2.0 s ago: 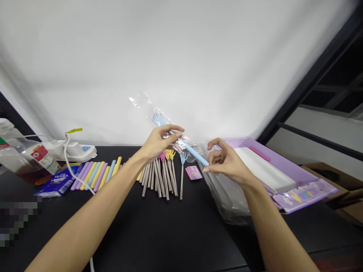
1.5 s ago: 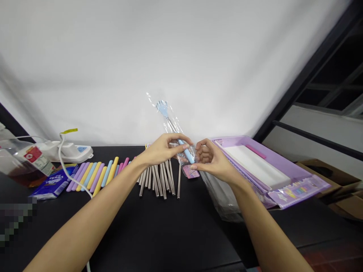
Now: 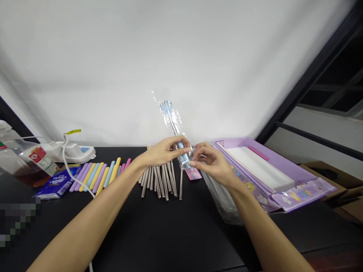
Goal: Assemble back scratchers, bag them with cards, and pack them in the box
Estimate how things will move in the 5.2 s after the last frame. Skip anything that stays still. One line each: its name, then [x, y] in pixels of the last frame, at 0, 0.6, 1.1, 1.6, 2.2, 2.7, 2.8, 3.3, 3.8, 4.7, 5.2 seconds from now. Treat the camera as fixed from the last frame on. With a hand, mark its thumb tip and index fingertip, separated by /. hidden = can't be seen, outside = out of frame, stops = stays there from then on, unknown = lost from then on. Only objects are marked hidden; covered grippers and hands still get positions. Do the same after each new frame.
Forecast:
blue back scratcher with handle: [176, 134] [177, 168] [180, 196] [180, 206] [180, 210] [180, 210] [180, 210] [180, 210] [180, 214] [178, 218] [177, 218]
clear plastic bag: [175, 130] [179, 165] [186, 199] [187, 209] [187, 214] [187, 214] [187, 214] [186, 214] [185, 216] [183, 219] [183, 218]
small pink card: [193, 174] [193, 174] [193, 174] [193, 174] [193, 172] [193, 172] [194, 172] [195, 166] [199, 146] [195, 149] [195, 154]
left hand: [193, 149]/[191, 152] [170, 132]/[165, 129] [181, 153]/[179, 139] [183, 162]/[184, 139] [183, 165]/[186, 142] [183, 166]/[185, 143] [182, 166]/[185, 143] [183, 166]/[186, 143] [192, 170]/[194, 141] [193, 175]/[197, 144] [194, 176]/[197, 146]
right hand: [190, 164]/[195, 160] [189, 194]/[193, 193] [192, 172]/[198, 173] [195, 176]/[198, 172] [194, 175]/[197, 174] [192, 177]/[196, 174] [193, 179]/[196, 173] [198, 172]/[195, 166] [204, 148]/[201, 141] [201, 149]/[197, 144] [198, 151]/[195, 148]

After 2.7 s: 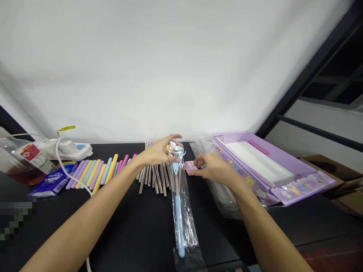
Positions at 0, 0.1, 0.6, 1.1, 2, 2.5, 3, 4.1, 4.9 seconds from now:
blue back scratcher with handle: [178, 206] [178, 206] [178, 206] [178, 210] [177, 215] [176, 214] [176, 213] stops
small pink card: [191, 168] [192, 168] [193, 161] [195, 140] [191, 143] [191, 149] [190, 150] stops
left hand: [181, 161]/[183, 138] [180, 162]/[183, 138] [181, 162]/[184, 138] [189, 166]/[192, 136] [191, 171]/[195, 139] [192, 171]/[195, 141] [192, 168]/[192, 143] [192, 167]/[195, 146] [192, 165]/[194, 150]
right hand: [190, 172]/[195, 169] [191, 174]/[195, 169] [196, 168]/[194, 162] [202, 143]/[199, 136] [200, 144]/[196, 139] [197, 146]/[193, 143] [195, 148]/[194, 144] [196, 149]/[192, 146] [193, 149]/[193, 141]

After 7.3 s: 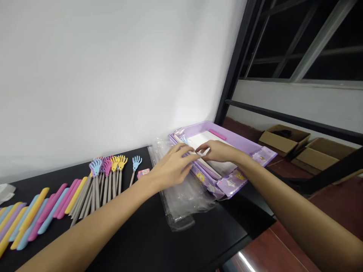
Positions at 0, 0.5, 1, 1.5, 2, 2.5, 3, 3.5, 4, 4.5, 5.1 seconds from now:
metal rod with blue claw: [133, 176] [133, 176] [133, 176] [133, 176] [133, 176] [131, 187] [123, 186] [123, 186] [112, 176] [110, 179] [103, 180]
left hand: [193, 166]/[202, 159] [198, 173]/[205, 170] [188, 172]/[198, 168] [122, 178]/[132, 175] [92, 200]/[102, 191] [101, 212]/[111, 203] [99, 209]/[109, 201] [100, 209]/[110, 203] [58, 192]/[70, 188] [68, 202]/[66, 209] [45, 200]/[53, 200]
right hand: [202, 160]/[196, 154] [203, 148]/[201, 149] [197, 142]/[195, 144] [144, 140]/[140, 132] [131, 179]/[129, 177] [126, 194]/[126, 191] [123, 193]/[118, 193] [115, 193]/[114, 194] [104, 188]/[104, 172] [102, 190]/[103, 174] [89, 186]/[99, 177]

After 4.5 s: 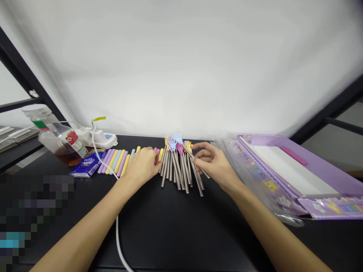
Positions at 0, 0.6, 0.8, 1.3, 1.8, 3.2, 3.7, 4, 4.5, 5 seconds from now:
metal rod with blue claw: [192, 156] [189, 154] [191, 155] [190, 155] [190, 155] [195, 153] [195, 152] [196, 153] [196, 152] [202, 141]
light blue handle: [147, 163] [147, 163] [147, 163] [147, 163] [147, 163] [142, 158] [133, 149] [140, 146] [133, 145] [165, 144]
left hand: [158, 160]/[156, 165] [145, 153]/[146, 155] [146, 158]/[150, 155] [148, 160]/[151, 155] [149, 160]/[149, 151] [146, 150]/[148, 132] [140, 148]/[140, 132] [145, 149]/[147, 132] [139, 149]/[138, 132] [168, 146]/[168, 128]
right hand: [194, 162]/[192, 150] [191, 155]/[191, 151] [191, 155]/[191, 151] [191, 155]/[190, 150] [192, 155]/[191, 150] [196, 150]/[196, 147] [196, 151]/[195, 147] [197, 150]/[196, 146] [197, 150]/[197, 146] [204, 146]/[203, 137]

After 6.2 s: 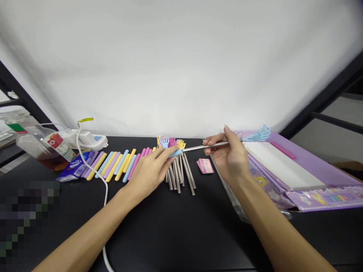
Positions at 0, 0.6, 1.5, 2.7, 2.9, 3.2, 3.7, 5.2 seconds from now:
metal rod with blue claw: [222, 144] [223, 142] [200, 142] [193, 154] [192, 153] [187, 156] [184, 158] [190, 153]
light blue handle: [172, 154] [174, 158] [159, 154] [148, 162] [149, 162] [150, 163] [153, 164] [162, 156]
left hand: [172, 158]/[178, 149] [174, 161]/[181, 152] [163, 156]/[168, 149] [134, 129]/[156, 137] [135, 131]/[157, 143] [137, 130]/[158, 147] [146, 134]/[160, 148] [165, 161]/[171, 152]
right hand: [224, 123]/[214, 145] [217, 127]/[220, 149] [212, 130]/[212, 136] [198, 155]/[198, 156] [194, 155]/[196, 156] [186, 157]/[188, 158] [179, 160]/[181, 161] [186, 154]/[187, 154]

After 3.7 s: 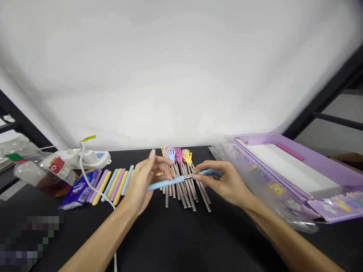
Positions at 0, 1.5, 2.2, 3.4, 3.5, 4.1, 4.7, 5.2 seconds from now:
metal rod with blue claw: [199, 175] [204, 168] [203, 169] [214, 150] [216, 149] [229, 143] [264, 142] [234, 153]
light blue handle: [166, 183] [174, 172] hidden [118, 176] [117, 175] [110, 153] [131, 137] [147, 144]
left hand: [157, 152]/[173, 165] [177, 178]/[182, 167] [185, 179]/[189, 172] [164, 163]/[174, 157] [162, 162]/[172, 155] [142, 152]/[150, 143] [181, 140]/[186, 135] [175, 147]/[183, 143]
right hand: [193, 175]/[194, 176] [200, 169]/[200, 168] [194, 173]/[193, 169] [231, 142]/[229, 149] [235, 140]/[232, 148] [318, 120]/[292, 132] outside/[355, 142] [276, 151]/[276, 157]

